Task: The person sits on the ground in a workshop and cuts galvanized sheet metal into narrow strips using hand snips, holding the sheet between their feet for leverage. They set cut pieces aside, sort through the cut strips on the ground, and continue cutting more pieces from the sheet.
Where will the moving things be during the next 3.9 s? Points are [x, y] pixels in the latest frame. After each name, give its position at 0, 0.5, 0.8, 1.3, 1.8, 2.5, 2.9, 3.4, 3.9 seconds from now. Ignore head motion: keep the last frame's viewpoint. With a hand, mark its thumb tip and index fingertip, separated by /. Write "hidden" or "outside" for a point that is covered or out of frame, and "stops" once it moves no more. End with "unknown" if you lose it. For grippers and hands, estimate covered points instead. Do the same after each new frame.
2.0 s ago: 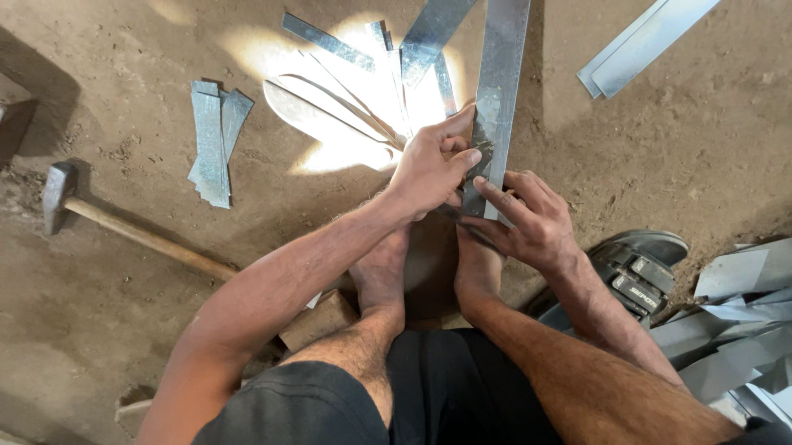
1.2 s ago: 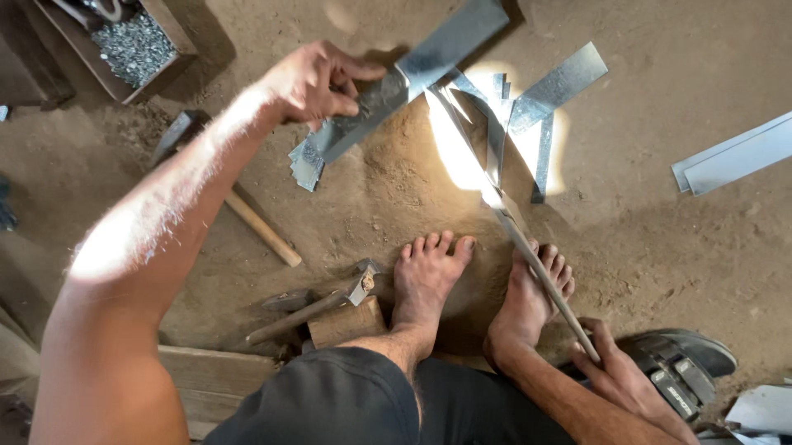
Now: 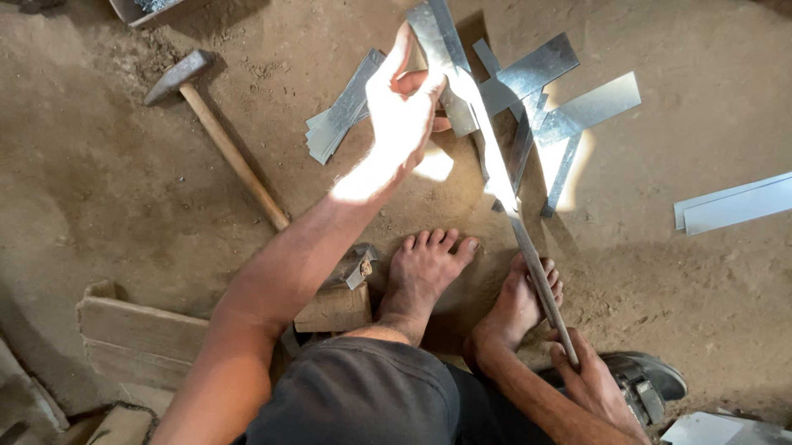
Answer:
large metal hand snips: [510, 208] [509, 206] [504, 204] [510, 214] [500, 206] [490, 203] stops
short galvanized sheet piece: [445, 72] [448, 72] [449, 73] [471, 132] [407, 92] hidden hidden hidden hidden
dark narrow template strip: hidden hidden hidden hidden hidden [367, 89] [364, 95] [349, 107] [388, 166]
stack of narrow metal strips: [344, 111] [344, 111] [344, 111] [344, 111] [344, 111] [344, 111] [344, 111] [344, 111] [368, 103]
left hand: [441, 76]/[401, 18] [449, 70]/[409, 9] [451, 68]/[409, 9] [471, 126]/[475, 121] [408, 108]/[407, 77] [350, 105]/[337, 77] [343, 108]/[342, 93] [346, 114]/[333, 85] [375, 142]/[370, 119]
right hand: [556, 350]/[554, 338] [553, 345]/[559, 327] [544, 330]/[554, 343] [549, 345]/[552, 331] [542, 332]/[553, 338] [526, 331]/[550, 342] stops

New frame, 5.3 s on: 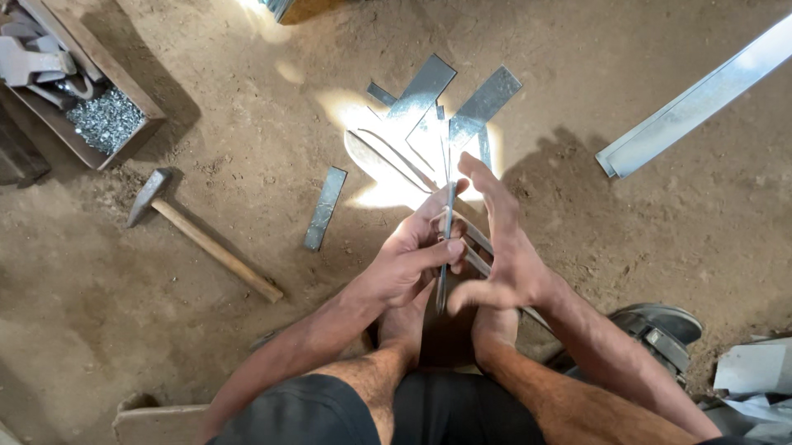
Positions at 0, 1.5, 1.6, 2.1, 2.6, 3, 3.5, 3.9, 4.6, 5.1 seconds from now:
stack of narrow metal strips: [445, 245] [478, 275] [480, 277] [486, 279] [482, 278] [482, 280] [479, 278] [461, 265] [284, 158] [272, 165]
left hand: [457, 246]/[462, 184] [486, 307]/[486, 221] [487, 313]/[487, 228] [480, 312]/[489, 234] [478, 311]/[489, 237] [480, 314]/[485, 238] [477, 311]/[481, 238] [462, 290]/[465, 223] [286, 193]/[276, 132] [269, 180]/[249, 132]
right hand: [451, 305]/[477, 178] [479, 282]/[497, 203] [480, 285]/[494, 209] [482, 292]/[497, 215] [480, 289]/[492, 214] [481, 289]/[492, 216] [480, 285]/[488, 215] [458, 270]/[464, 201] [473, 252]/[475, 218] [483, 249]/[482, 218]

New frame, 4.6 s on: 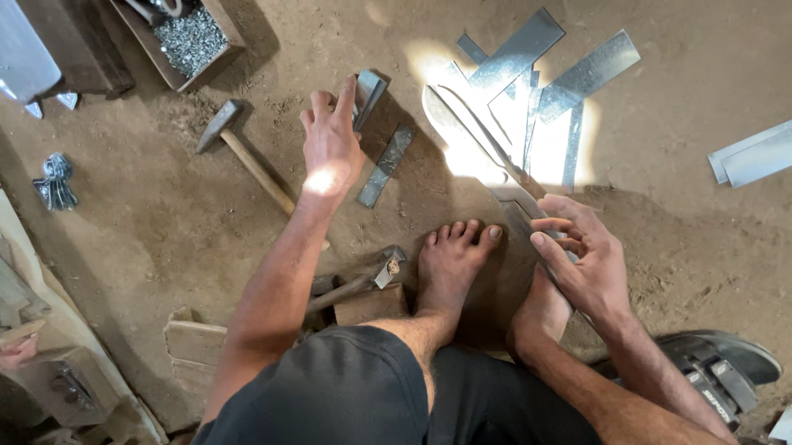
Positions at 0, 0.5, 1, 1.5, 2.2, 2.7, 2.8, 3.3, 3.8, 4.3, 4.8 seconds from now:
stack of narrow metal strips: [365, 103] [356, 109] [357, 105] [355, 117] stops
bendable pair of metal strips: hidden hidden [332, 77] [347, 96] [512, 206] [525, 207] [515, 212] [522, 235] [518, 216] [539, 199] [520, 207]
left hand: [350, 143]/[352, 77] [337, 127]/[326, 71] [350, 118]/[332, 72] [347, 121]/[335, 104] [491, 199]/[494, 199] [506, 202]/[511, 208] [505, 205]/[511, 210] [524, 224]/[534, 184] [513, 204]/[530, 190] [524, 219]/[533, 176] [519, 216]/[526, 197]
right hand: [539, 239]/[549, 202] [552, 237]/[558, 204] [524, 244]/[536, 198] [527, 249]/[534, 211] [542, 205]/[536, 201] [539, 239]/[526, 223] [531, 245]/[516, 230] [491, 291]/[558, 184] [500, 284]/[574, 194] [560, 213]/[583, 177] [550, 218]/[562, 195]

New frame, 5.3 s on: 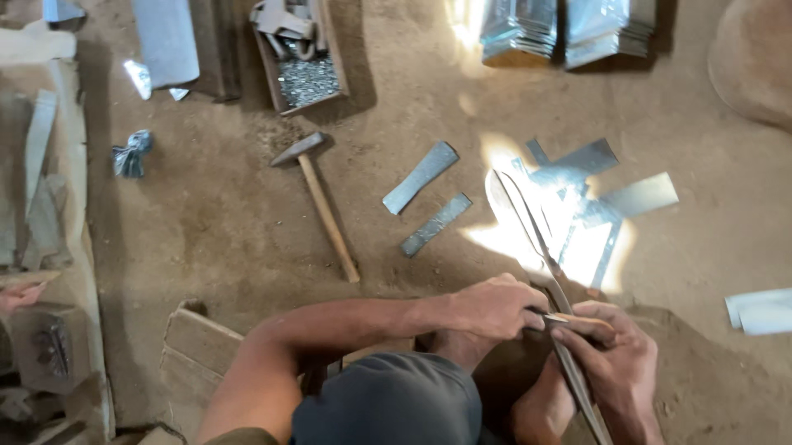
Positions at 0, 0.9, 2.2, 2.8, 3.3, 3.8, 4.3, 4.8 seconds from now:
bendable pair of metal strips: [551, 318] [493, 169] [526, 231] [529, 236] [530, 244] [533, 245] [534, 245] [530, 238]
left hand: [536, 323]/[544, 313] [492, 163]/[501, 170] [524, 213]/[534, 219] [529, 221]/[537, 227] [531, 227]/[542, 234] [535, 228]/[544, 238] [535, 233]/[545, 240] [534, 226]/[540, 236]
right hand: [561, 330]/[575, 311] [586, 433]/[591, 418] outside/[592, 423] outside/[601, 407] [551, 319]/[560, 323] [551, 324]/[567, 328] [552, 327]/[564, 331] [558, 333]/[578, 333]

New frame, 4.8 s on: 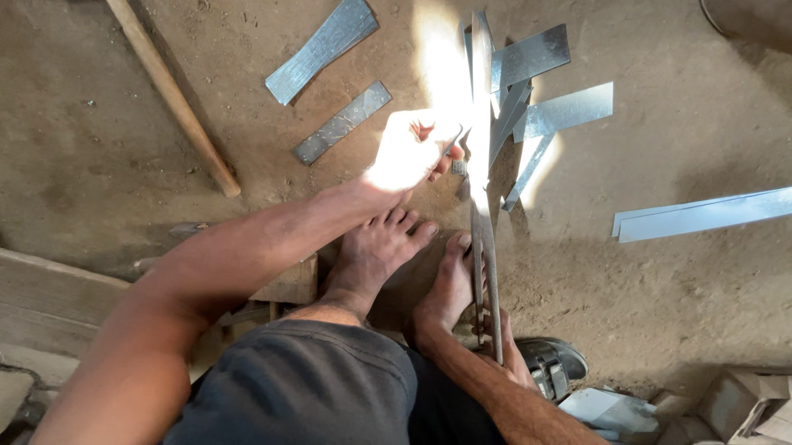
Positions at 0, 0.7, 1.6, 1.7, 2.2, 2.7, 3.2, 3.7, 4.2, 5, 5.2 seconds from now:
large metal hand snips: [479, 192] [480, 195] [478, 192] [477, 196] [475, 192] [474, 194] [475, 196] [478, 194] [470, 190] [455, 176] [456, 162]
bendable pair of metal strips: [450, 140] [446, 142] [446, 127] [442, 130] [444, 116] [445, 119] [445, 122] [450, 119] [413, 35] outside outside
left hand: [456, 124]/[461, 138] [452, 130]/[459, 135] [453, 121]/[454, 133] [449, 122]/[451, 133] [446, 116]/[445, 127] [445, 121]/[444, 129] [446, 127]/[439, 138] [447, 119]/[438, 129] [400, 38]/[406, 43] [327, 37]/[314, 6] [325, 44]/[316, 21]
right hand: [464, 243]/[480, 239] [460, 265]/[485, 251] [471, 349]/[487, 302] [463, 342]/[485, 295] [469, 339]/[487, 292] [467, 342]/[485, 293] [465, 351]/[485, 301] [473, 353]/[487, 304] [447, 317]/[480, 287] [456, 322]/[482, 294] [488, 291]/[501, 266]

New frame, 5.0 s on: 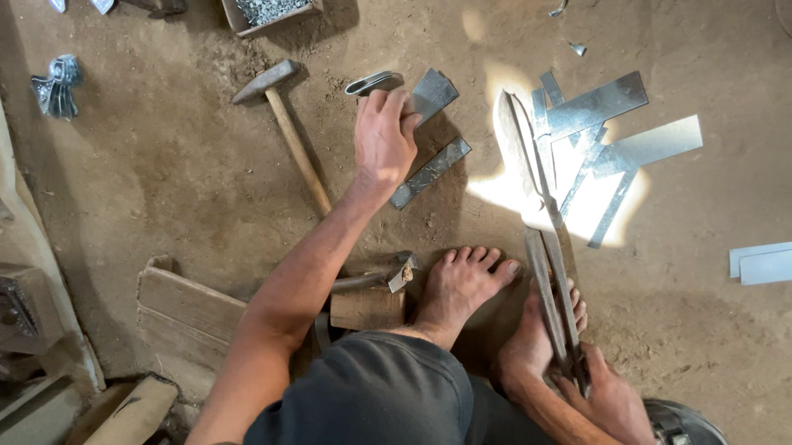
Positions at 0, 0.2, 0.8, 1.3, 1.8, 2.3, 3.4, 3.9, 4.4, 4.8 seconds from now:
large metal hand snips: [540, 216] [538, 201] [538, 201] [538, 201] [538, 201] [538, 201] [576, 234] [574, 234] [579, 233] [581, 235]
bendable pair of metal strips: hidden [426, 96] [532, 230] [510, 240] [514, 229] [516, 240] [536, 177] [537, 182] [539, 183] [547, 196]
left hand: [420, 109]/[411, 88] [418, 115]/[412, 99] [541, 224]/[550, 203] [511, 251]/[518, 262] [501, 256]/[505, 206] [503, 248]/[517, 233] [543, 155]/[553, 165] [541, 160]/[556, 166] [546, 163]/[556, 172] [547, 184]/[559, 185]
right hand: [552, 372]/[581, 344] [586, 337]/[599, 310] [498, 284]/[557, 164] [486, 302]/[503, 203] [537, 241]/[552, 213] [535, 250]/[542, 230] [573, 382]/[573, 349] [580, 376]/[586, 350] [572, 390]/[588, 347] [580, 390]/[587, 355]

